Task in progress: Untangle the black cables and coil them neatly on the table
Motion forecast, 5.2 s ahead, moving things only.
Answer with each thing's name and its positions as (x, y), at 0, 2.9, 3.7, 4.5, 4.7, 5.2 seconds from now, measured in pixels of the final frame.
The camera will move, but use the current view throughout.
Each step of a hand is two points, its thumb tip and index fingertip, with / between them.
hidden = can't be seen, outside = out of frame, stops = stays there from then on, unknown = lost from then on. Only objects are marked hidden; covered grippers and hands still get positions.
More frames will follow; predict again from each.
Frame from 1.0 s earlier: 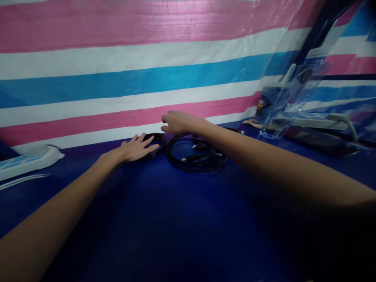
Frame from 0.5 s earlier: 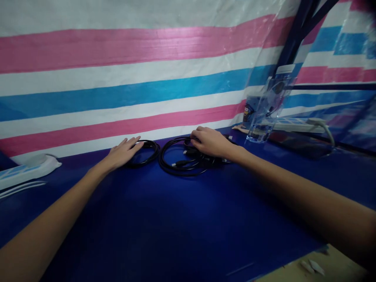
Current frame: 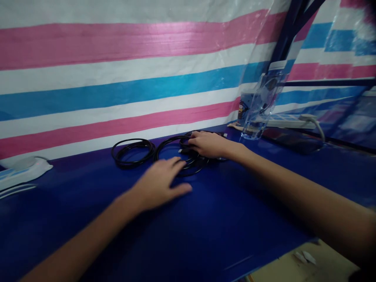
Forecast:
thick black HDMI cable: hidden (165, 186) (195, 178) (229, 157) (236, 152) (232, 188)
black USB cable: hidden (172, 198) (194, 189) (184, 189) (187, 191) (172, 192)
left hand: (182, 175)/(180, 157) (143, 153)/(144, 156) (156, 157)/(159, 151) (163, 176)/(160, 173) (162, 177)/(159, 171) (152, 149)/(160, 154)

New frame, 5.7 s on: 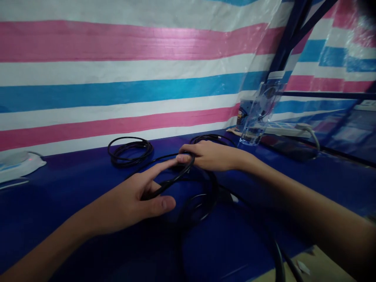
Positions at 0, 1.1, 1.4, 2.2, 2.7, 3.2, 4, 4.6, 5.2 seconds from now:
thick black HDMI cable: (197, 196) (202, 213) (203, 213) (133, 140) (156, 159) (144, 140) (181, 160) (190, 167) (216, 99)
left hand: (174, 195)/(178, 178) (166, 189)/(159, 189) (170, 200)/(165, 197) (107, 129)/(97, 125) (128, 110)/(133, 125) (104, 112)/(105, 144) (170, 150)/(168, 147) (184, 147)/(180, 145) (122, 156)/(120, 150)
right hand: (181, 158)/(183, 159) (179, 183)/(180, 180) (174, 182)/(181, 183) (162, 128)/(148, 142) (155, 131)/(157, 128) (161, 123)/(163, 115) (177, 119)/(171, 111) (186, 135)/(178, 133) (219, 90)/(215, 85)

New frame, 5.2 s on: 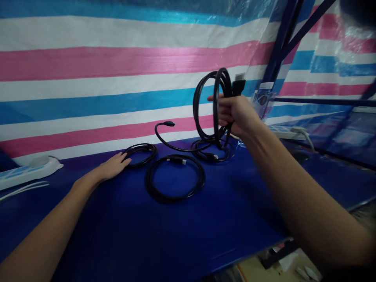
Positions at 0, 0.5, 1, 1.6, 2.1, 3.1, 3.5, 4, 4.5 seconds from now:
thick black HDMI cable: (211, 110) (194, 127) (191, 130) (179, 143) (173, 157) (178, 162) (180, 163) (162, 145) (135, 151)
left hand: (131, 159)/(128, 153) (123, 149)/(121, 144) (123, 160)/(124, 153) (153, 128)/(169, 138) (175, 154)/(162, 165) (181, 158)/(167, 168) (172, 157)/(167, 165) (152, 119)/(145, 136) (133, 150)/(130, 151)
right hand: (213, 103)/(211, 99) (198, 112)/(196, 110) (195, 112)/(194, 111) (189, 121)/(185, 120) (182, 143)/(170, 141) (179, 154)/(166, 152) (178, 163)/(181, 163) (166, 132)/(161, 133) (140, 147)/(142, 143)

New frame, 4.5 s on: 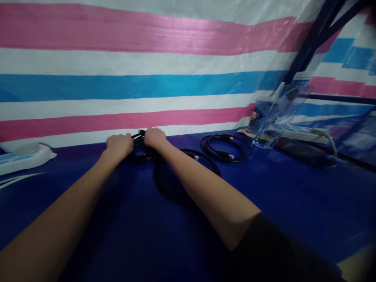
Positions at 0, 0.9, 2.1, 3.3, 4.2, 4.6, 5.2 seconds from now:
black USB cable: (182, 174) (182, 174) (205, 183) (195, 193) (203, 189) (199, 198) (193, 171)
left hand: (137, 143)/(134, 144) (133, 131)/(133, 129) (189, 165)/(192, 157) (169, 160)/(165, 171) (176, 182)/(178, 166) (167, 180)/(162, 182) (152, 135)/(158, 128)
right hand: (146, 140)/(147, 135) (190, 157)/(200, 159) (215, 148)/(195, 138) (230, 181)/(205, 159) (312, 81)/(302, 89) (307, 86)/(297, 90) (248, 111)/(242, 123)

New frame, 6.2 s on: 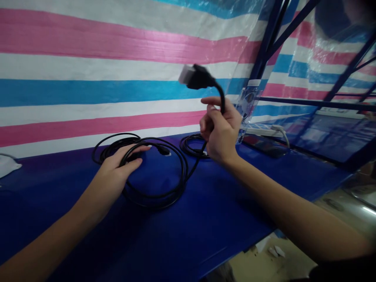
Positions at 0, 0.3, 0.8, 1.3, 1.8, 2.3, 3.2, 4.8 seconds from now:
black USB cable: (157, 172) (162, 182) (165, 183) (163, 181) (156, 161) (161, 160) (165, 146) (122, 145)
left hand: (144, 156)/(148, 146) (148, 153)/(153, 149) (143, 144)/(148, 143) (137, 147)/(143, 149) (127, 146)/(133, 144) unknown
right hand: (207, 107)/(203, 104) (196, 116)/(187, 113) (164, 170)/(151, 163) (182, 137)/(178, 146) (186, 122)/(184, 133) (166, 138)/(167, 130) (175, 133)/(172, 130) (126, 138)/(132, 138)

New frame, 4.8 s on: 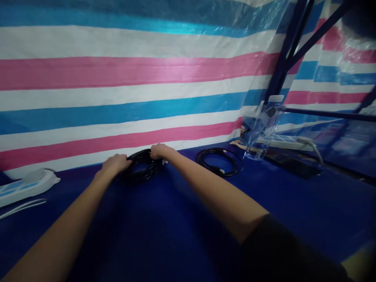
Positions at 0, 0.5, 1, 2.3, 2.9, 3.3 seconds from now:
thick black HDMI cable: (140, 168) (144, 167) (144, 169) (145, 175) (138, 175) (138, 175)
black USB cable: (143, 162) (145, 162) (143, 164) (142, 173) (136, 173) (137, 175)
small thin black cable coil: (139, 172) (143, 170) (144, 172) (145, 179) (137, 179) (137, 179)
left hand: (132, 159)/(127, 161) (135, 162)/(134, 151) (126, 155)/(126, 154) (148, 152)/(153, 150) (146, 159)/(152, 158) (146, 154)/(149, 143)
right hand: (146, 155)/(151, 155) (154, 158)/(156, 160) (154, 161)/(156, 163) (208, 172)/(210, 168) (208, 171)/(211, 168) (205, 175)/(209, 171)

